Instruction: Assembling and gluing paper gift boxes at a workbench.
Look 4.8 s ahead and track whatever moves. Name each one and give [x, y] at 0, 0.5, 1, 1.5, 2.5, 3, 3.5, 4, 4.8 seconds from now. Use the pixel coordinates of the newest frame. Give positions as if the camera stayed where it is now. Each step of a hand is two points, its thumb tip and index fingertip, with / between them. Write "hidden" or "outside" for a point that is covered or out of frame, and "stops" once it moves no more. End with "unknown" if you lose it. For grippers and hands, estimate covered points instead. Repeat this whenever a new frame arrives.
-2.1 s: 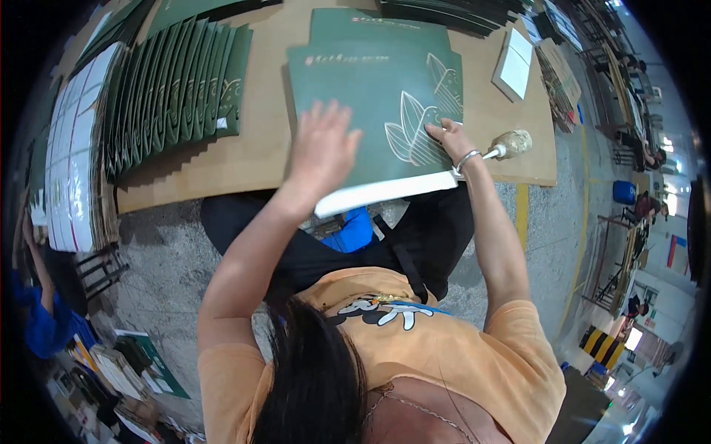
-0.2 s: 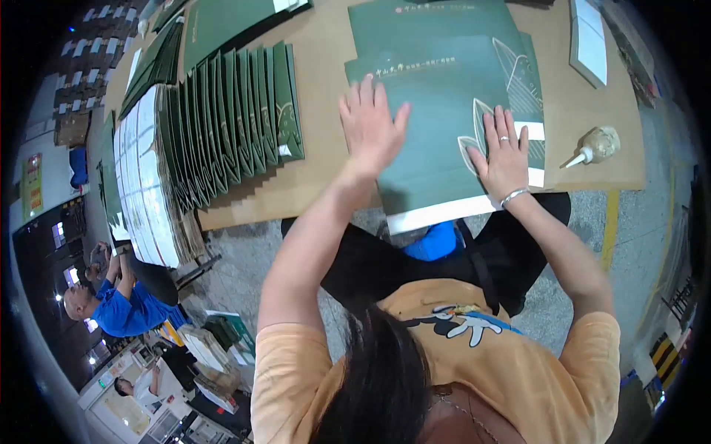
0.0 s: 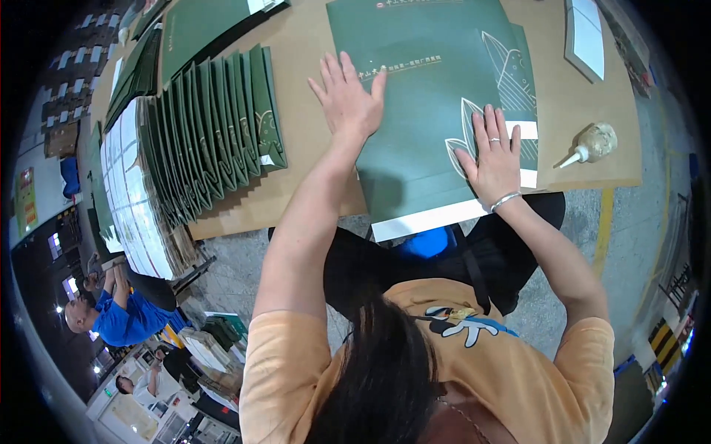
green paper gift bag: [420, 139] [411, 135] [429, 125] [419, 133] [436, 137] [436, 147] [434, 141] [437, 117] [439, 105]
left hand: [382, 76]/[340, 55] [414, 201]/[392, 163] [417, 210]/[394, 171] [414, 209]/[390, 171] [366, 204]/[374, 181] [373, 206]/[375, 178] [367, 203]/[371, 178] [403, 170]/[405, 143] [491, 169]/[469, 129]
right hand: [460, 151]/[477, 115] [460, 147]/[479, 110] [341, 132]/[339, 96] [451, 125]/[469, 86] [515, 192]/[505, 167] [514, 192]/[515, 168] [515, 187]/[514, 174] [491, 148]/[502, 102] [481, 144]/[486, 110]

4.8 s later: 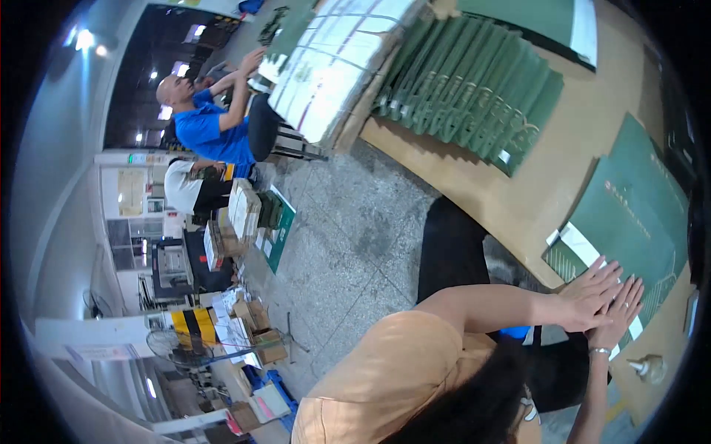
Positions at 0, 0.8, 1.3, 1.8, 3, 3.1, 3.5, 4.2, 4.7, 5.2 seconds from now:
green paper gift bag: [617, 244] [621, 240] [619, 240] [616, 243] [621, 250] [623, 250] [618, 247] [610, 251] [612, 263] [609, 263]
left hand: [606, 319]/[619, 280] [585, 278]/[592, 230] [585, 274]/[591, 227] [582, 281]/[592, 233] [567, 276]/[554, 268] [566, 278]/[555, 268] [559, 261]/[552, 258] [546, 251]/[536, 246] [549, 244]/[543, 235] [549, 233]/[542, 222]
right hand: [610, 295]/[633, 278] [609, 298]/[632, 276] [611, 294]/[633, 273] [609, 301]/[633, 279] [620, 339]/[618, 342] [622, 337]/[621, 340] [620, 329]/[623, 333] [606, 330]/[613, 340] [612, 331]/[619, 338] [614, 329]/[622, 331]

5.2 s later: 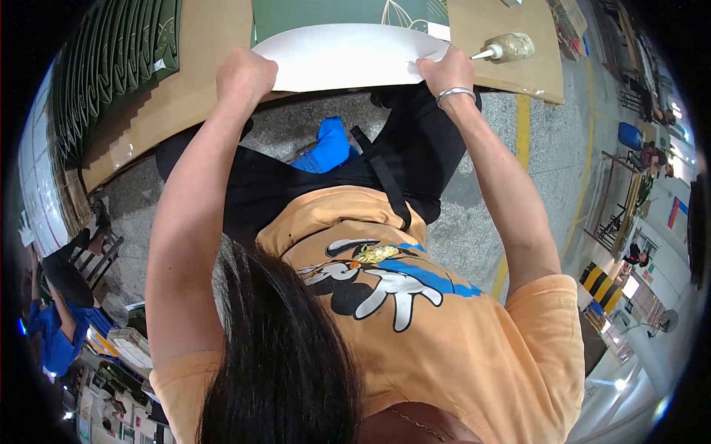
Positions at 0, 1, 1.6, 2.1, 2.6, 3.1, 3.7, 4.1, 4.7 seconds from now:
left hand: [261, 68]/[252, 69] [268, 63]/[259, 63] [258, 67]/[259, 75] [290, 59]/[255, 33] [339, 50]/[296, 20] [345, 77]/[338, 41] [358, 88]/[341, 54] stops
right hand: [422, 59]/[436, 56] [429, 63]/[436, 60] [424, 72]/[429, 70] [418, 71]/[426, 62] [362, 48]/[395, 18] [365, 48]/[388, 13] [281, 60]/[292, 3] [280, 56]/[296, 0] [272, 64]/[292, 1]

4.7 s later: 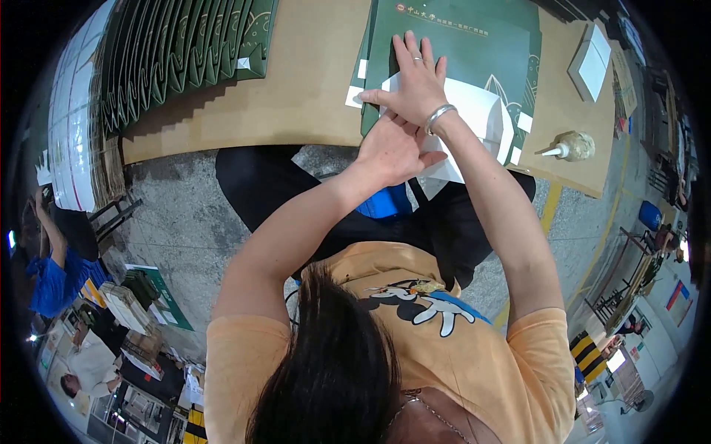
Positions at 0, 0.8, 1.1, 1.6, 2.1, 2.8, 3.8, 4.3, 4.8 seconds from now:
left hand: [440, 151]/[434, 109] [441, 153]/[443, 121] [412, 125]/[423, 94] [413, 102]/[422, 79] [499, 120]/[489, 125] [478, 105]/[475, 101] [475, 106]/[472, 101] [485, 112]/[481, 113] [485, 135]/[498, 118]
right hand: [361, 97]/[397, 36] [361, 87]/[400, 34] [417, 47]/[421, 39] [462, 128]/[497, 107] [469, 147]/[501, 135] [473, 151]/[502, 135] [463, 145]/[499, 130] [467, 154]/[509, 143] [513, 147]/[514, 131]

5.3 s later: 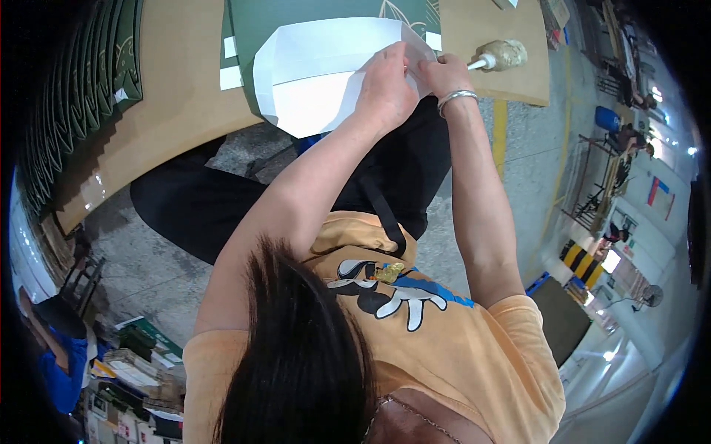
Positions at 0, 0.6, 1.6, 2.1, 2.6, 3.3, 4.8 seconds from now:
green paper gift bag: [336, 33] [352, 27] [366, 28] [351, 15] [322, 16] [315, 14] [332, 5]
left hand: [398, 81]/[401, 47] [413, 80]/[419, 57] [422, 89]/[425, 77] [413, 87]/[415, 75] [296, 53]/[268, 13] [317, 69]/[279, 29] [330, 59]/[295, 18]
right hand: [421, 62]/[427, 63] [432, 66]/[442, 66] [431, 69]/[441, 73] [451, 51]/[441, 39] [338, 60]/[380, 25] [349, 65]/[373, 20] [366, 52]/[379, 11]

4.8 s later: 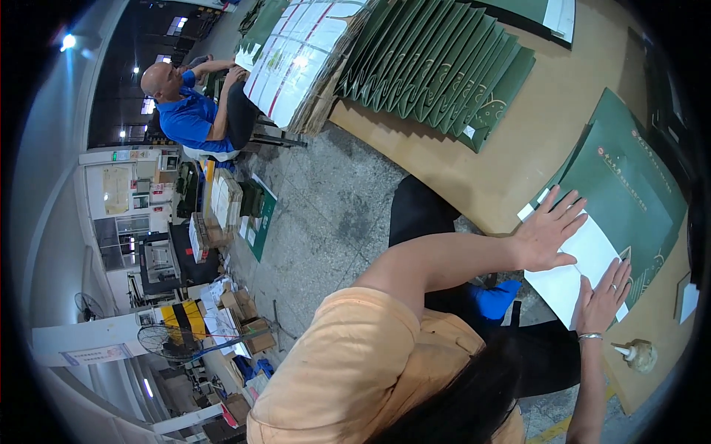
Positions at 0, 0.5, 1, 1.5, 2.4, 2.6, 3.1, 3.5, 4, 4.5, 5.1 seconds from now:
green paper gift bag: [605, 228] [600, 232] [578, 233] [574, 238] [571, 241] [575, 242] [589, 223] [588, 221] [577, 229] [578, 232] [579, 225]
left hand: [573, 264]/[584, 214] [571, 272]/[580, 219] [526, 215]/[543, 199] [525, 219]/[528, 219] [513, 277]/[530, 240] [518, 275]/[535, 239] [532, 226]/[544, 199] [508, 239]/[519, 211] [498, 242]/[519, 229] [501, 241]/[518, 224] [511, 236]/[516, 224]
right hand: [591, 277]/[620, 259] [592, 284]/[620, 264] [597, 293]/[612, 270] [594, 296]/[596, 283] [549, 297]/[583, 278] [552, 296]/[585, 278] [575, 264]/[605, 246] [572, 299]/[606, 294] [562, 323]/[574, 306] [564, 325]/[573, 311] [576, 299]/[582, 311]

